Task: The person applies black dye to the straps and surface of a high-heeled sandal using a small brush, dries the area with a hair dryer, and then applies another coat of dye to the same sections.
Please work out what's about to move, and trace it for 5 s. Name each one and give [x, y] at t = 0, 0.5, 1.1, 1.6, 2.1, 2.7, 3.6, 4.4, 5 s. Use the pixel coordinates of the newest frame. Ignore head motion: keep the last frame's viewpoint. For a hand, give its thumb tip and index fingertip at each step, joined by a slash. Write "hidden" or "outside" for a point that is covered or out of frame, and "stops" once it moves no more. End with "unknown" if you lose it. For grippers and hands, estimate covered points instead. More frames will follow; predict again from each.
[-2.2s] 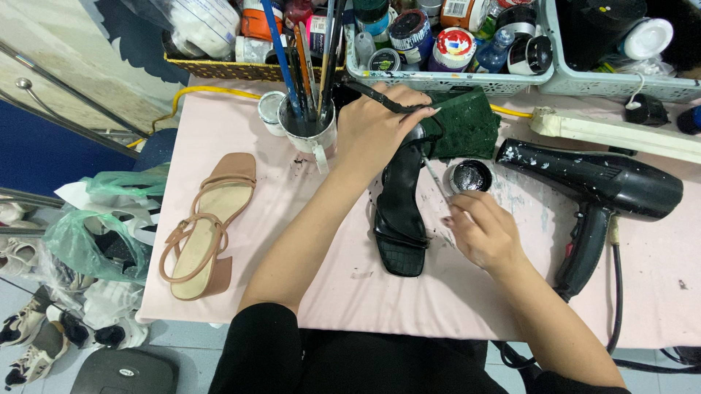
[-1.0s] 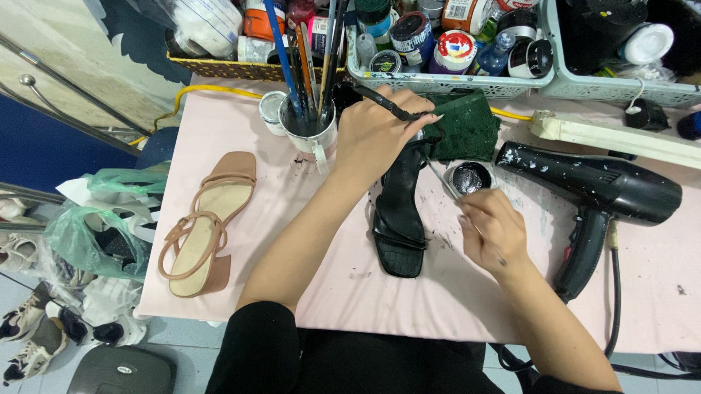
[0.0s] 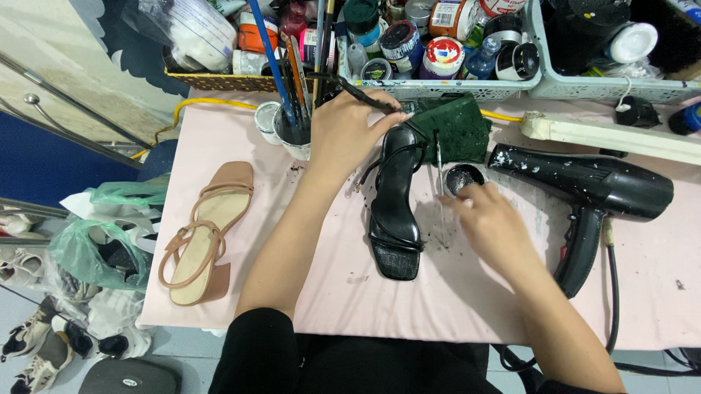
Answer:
thin silver paintbrush: [441, 186] [425, 197] stops
black hair dryer: [590, 188] [589, 190] [633, 162] [546, 178] [561, 194] [532, 159] [497, 136] [563, 103] [551, 113]
left hand: [406, 117]/[394, 111] [390, 100]/[390, 87] [390, 118]/[384, 109] [369, 163]/[364, 158] [373, 190]/[364, 185] [387, 220]/[380, 211] [383, 218]/[378, 210] [380, 217]/[375, 208] [374, 200]/[369, 192]
right hand: [465, 216]/[445, 198] [556, 233]/[606, 231] [602, 237]/[624, 227] [534, 217]/[561, 199] [529, 220]/[564, 198] [526, 207]/[542, 175] [519, 190]/[533, 164] [575, 184]/[579, 169] [560, 178]/[565, 162]

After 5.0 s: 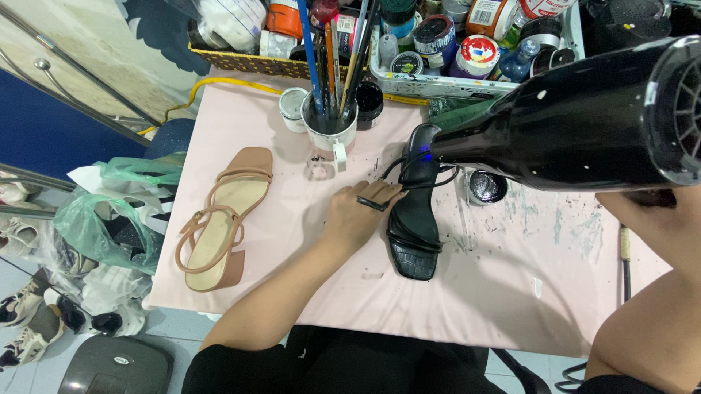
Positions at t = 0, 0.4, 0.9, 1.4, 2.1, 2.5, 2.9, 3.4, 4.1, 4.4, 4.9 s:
black hair dryer: [597, 123] [586, 145] [591, 149] [598, 175] [598, 208] [606, 220] [608, 231] [605, 220] [609, 218] [617, 218] [620, 212]
left hand: [399, 195]/[394, 187] [382, 184]/[384, 170] [371, 181]/[377, 168] [377, 181]/[377, 171] [403, 217]/[401, 205] [386, 190]/[398, 170] [386, 187]/[391, 181] [400, 212]/[402, 207] [392, 214]/[385, 213] [382, 223]/[381, 217] [410, 233]/[416, 222]
right hand: [594, 190]/[601, 173] [593, 197]/[601, 182] [596, 194]/[605, 177] [601, 198]/[613, 180] [613, 206]/[631, 188] [614, 210]/[633, 191] [616, 219]/[636, 201] stops

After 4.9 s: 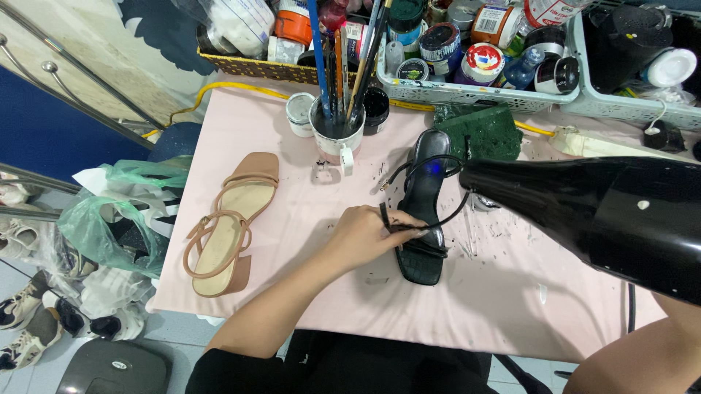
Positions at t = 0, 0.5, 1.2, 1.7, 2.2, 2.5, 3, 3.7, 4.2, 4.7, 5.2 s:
black hair dryer: [624, 217] [604, 212] [620, 226] [572, 222] [603, 218] [603, 215] [581, 221] [600, 216] [601, 203] [622, 209] [621, 213]
left hand: [415, 236]/[420, 226] [408, 218]/[406, 211] [376, 183]/[374, 175] [380, 181]/[378, 161] [381, 182]/[378, 163] [377, 180]/[380, 176] [382, 189]/[380, 179] [387, 195]/[384, 180] stops
right hand: [621, 225]/[645, 204] [618, 226]/[643, 204] [616, 228]/[642, 204] [589, 207]/[616, 182] [596, 245]/[620, 219] [596, 246]/[617, 220] [587, 226]/[613, 196] [593, 254]/[608, 231] [591, 235]/[611, 215] [600, 246]/[623, 229] [606, 248]/[630, 233]

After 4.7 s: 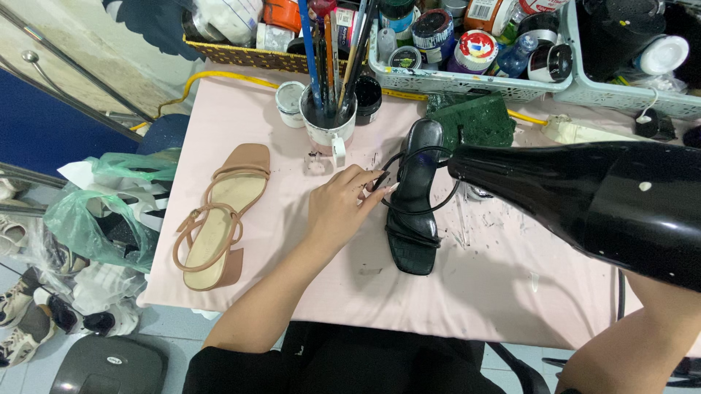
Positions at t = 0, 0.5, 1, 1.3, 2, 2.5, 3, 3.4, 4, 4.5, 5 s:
black hair dryer: [619, 202] [618, 206] [626, 200] [632, 171] [595, 181] [602, 188] stops
left hand: [388, 191]/[381, 178] [387, 191]/[380, 177] [388, 192]/[382, 178] [391, 193]/[385, 178] [417, 236]/[410, 219] [420, 170]/[418, 157] [432, 155]/[434, 140] [430, 154]/[433, 142] [421, 148]/[424, 139] [428, 159]/[429, 128] [434, 137]/[433, 124]
right hand: [597, 239]/[619, 222] [602, 242]/[627, 226] [613, 238]/[641, 228] [603, 231]/[616, 234] [596, 222]/[622, 219] [467, 193]/[469, 172] [453, 186]/[473, 152] [448, 165]/[458, 154] [453, 164]/[466, 162] [453, 157]/[467, 156] [457, 201]/[470, 163]

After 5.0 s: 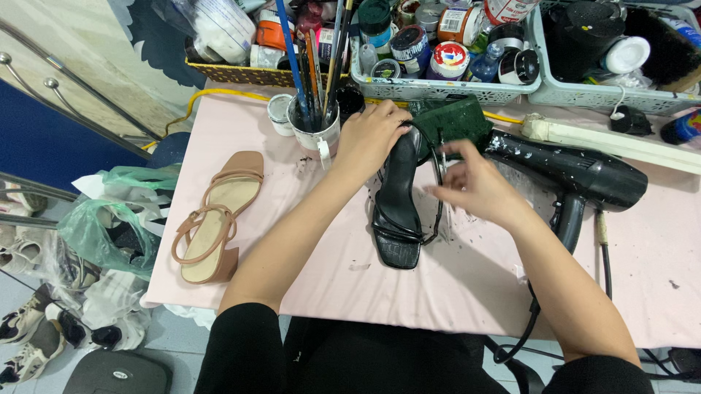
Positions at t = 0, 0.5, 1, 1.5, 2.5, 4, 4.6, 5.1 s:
thin silver paintbrush: [446, 186] [446, 186] [446, 186] [442, 181] [569, 179] [475, 186] [442, 192] [436, 203]
left hand: [407, 132]/[406, 120] [377, 167]/[383, 137] [377, 205]/[386, 168] [370, 194]/[364, 165] [356, 177]/[360, 169] [381, 205]/[380, 174] [381, 205]/[380, 175] [374, 204]/[374, 177]
right hand: [430, 189]/[443, 155] [439, 189]/[433, 171] [470, 190]/[473, 178] [445, 217]/[460, 215] [604, 179]/[601, 177] [471, 186]/[480, 175] [442, 197]/[446, 197] [432, 206]/[436, 204]

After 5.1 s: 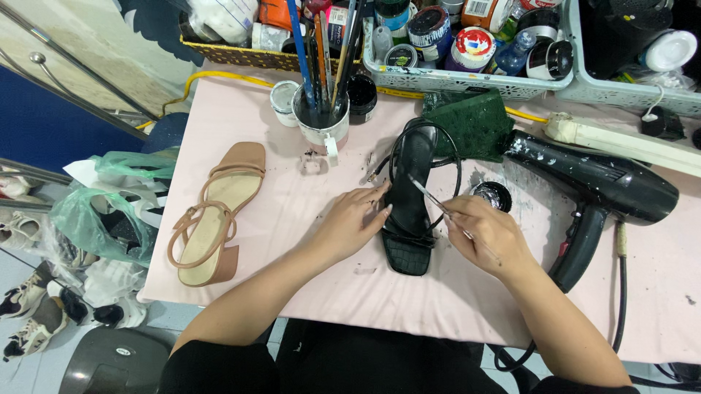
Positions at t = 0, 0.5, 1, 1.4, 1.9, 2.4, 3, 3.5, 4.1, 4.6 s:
black high-heeled sandal: [410, 198] [411, 198] [409, 199] [409, 198] [409, 201] [410, 202] [408, 202] [406, 200] [389, 190] [388, 187]
thin silver paintbrush: [453, 218] [451, 216] [459, 209] [496, 204] [461, 206] [472, 210] [490, 216] [554, 231] [551, 219] [483, 210]
left hand: [385, 212]/[386, 182] [393, 229]/[401, 214] [393, 236]/[401, 223] [396, 235]/[403, 224] [395, 235]/[402, 226] [399, 260]/[406, 231] [399, 243]/[412, 232] [392, 237]/[411, 226] [365, 224]/[381, 211] [366, 226]/[383, 214]
right hand: [449, 220]/[453, 219] [445, 215]/[451, 212] [449, 205]/[458, 203] [484, 195]/[506, 201] [462, 201]/[472, 211] [472, 203]/[486, 216] [481, 201]/[496, 216] [562, 221]/[582, 213] [550, 213]/[559, 213] [476, 211]/[496, 213]

